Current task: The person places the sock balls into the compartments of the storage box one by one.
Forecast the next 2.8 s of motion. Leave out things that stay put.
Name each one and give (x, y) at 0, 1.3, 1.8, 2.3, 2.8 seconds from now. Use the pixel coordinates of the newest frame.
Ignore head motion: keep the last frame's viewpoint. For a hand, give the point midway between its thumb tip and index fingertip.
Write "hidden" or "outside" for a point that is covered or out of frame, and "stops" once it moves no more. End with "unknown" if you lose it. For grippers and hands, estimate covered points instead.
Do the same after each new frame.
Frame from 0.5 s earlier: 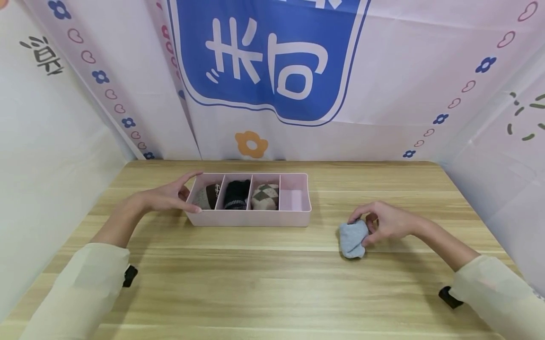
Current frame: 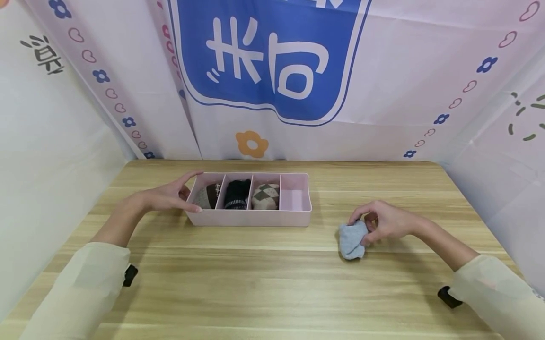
light blue sock ball: (353, 240) (336, 208) (322, 193) (301, 185) (292, 195)
right hand: (347, 235) (334, 205) (320, 189) (300, 181) (288, 191)

